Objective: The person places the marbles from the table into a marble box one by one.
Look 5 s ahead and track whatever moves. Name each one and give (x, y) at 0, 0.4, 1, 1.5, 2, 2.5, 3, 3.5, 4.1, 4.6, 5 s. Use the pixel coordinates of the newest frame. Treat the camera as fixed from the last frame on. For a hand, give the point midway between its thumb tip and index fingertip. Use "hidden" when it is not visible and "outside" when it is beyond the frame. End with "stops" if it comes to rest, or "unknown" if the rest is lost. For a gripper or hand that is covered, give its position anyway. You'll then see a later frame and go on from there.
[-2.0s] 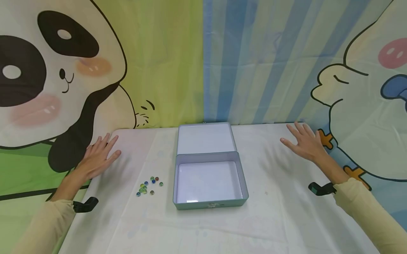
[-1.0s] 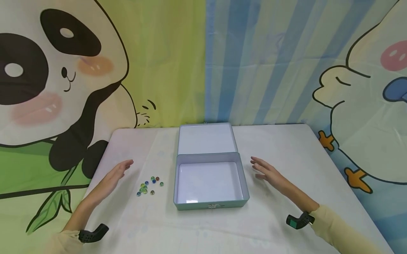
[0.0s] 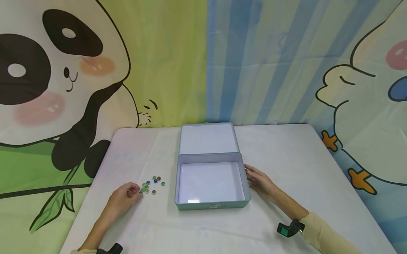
light blue glass marble: (141, 193) (140, 192) (139, 192) (141, 192) (155, 191) (171, 184) (188, 176) (205, 168) (231, 170) hidden hidden
left hand: (137, 194) (138, 195) (136, 195) (138, 194) (153, 194) (169, 188) (185, 182) (203, 175) (229, 175) (234, 183) (234, 183)

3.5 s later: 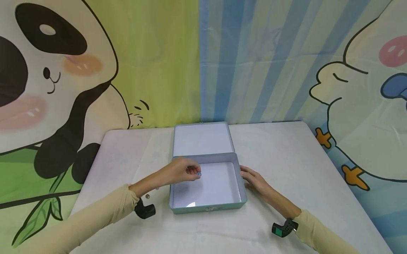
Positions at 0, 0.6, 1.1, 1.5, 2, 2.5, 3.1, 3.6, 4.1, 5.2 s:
light blue glass marble: (199, 174) (226, 174) hidden hidden hidden (225, 195) stops
left hand: (197, 178) (225, 177) (229, 184) (229, 184) (230, 183) (215, 166) (169, 163) (137, 179) (133, 195) (134, 197)

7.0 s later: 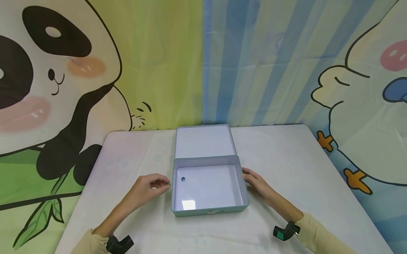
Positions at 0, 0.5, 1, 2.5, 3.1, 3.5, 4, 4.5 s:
green glass marble: (170, 184) (184, 179) (199, 176) hidden hidden (225, 187) stops
left hand: (167, 187) (181, 183) (197, 179) (231, 178) (231, 176) (214, 165) (146, 177) (129, 192)

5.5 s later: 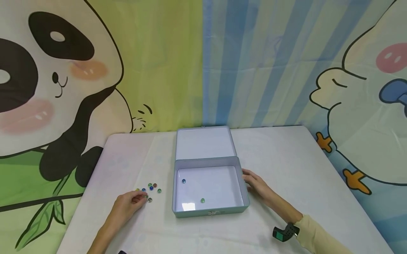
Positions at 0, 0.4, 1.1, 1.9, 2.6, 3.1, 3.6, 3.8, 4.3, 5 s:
pale yellowish clear glass marble: (145, 198) (145, 198) (144, 195) (180, 176) (220, 171) (225, 175) (230, 179) (232, 181) (223, 184) (223, 184)
left hand: (144, 199) (144, 201) (142, 198) (176, 178) (218, 173) (230, 182) (230, 182) (230, 179) (208, 166) (171, 158)

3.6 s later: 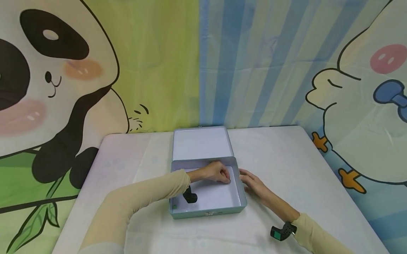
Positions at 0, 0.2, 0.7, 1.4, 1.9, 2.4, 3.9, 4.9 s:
pale yellowish clear glass marble: (227, 180) (229, 181) (196, 190) stops
yellow-green glass marble: (133, 191) (133, 191) (133, 191) (133, 191) (133, 191) (133, 191) (145, 183) (184, 176)
left hand: (227, 182) (227, 180) (205, 166) (168, 159) (136, 179) (130, 192) (142, 185) (183, 179)

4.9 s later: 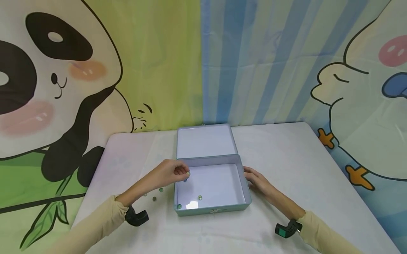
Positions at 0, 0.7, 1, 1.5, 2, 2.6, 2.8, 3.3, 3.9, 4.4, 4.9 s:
yellow-green glass marble: (188, 174) (216, 171) (228, 173) hidden hidden hidden hidden (237, 184) stops
left hand: (187, 177) (215, 174) (226, 175) (236, 185) (237, 186) (237, 186) (237, 186) (217, 174) (161, 184) (138, 187) (144, 195)

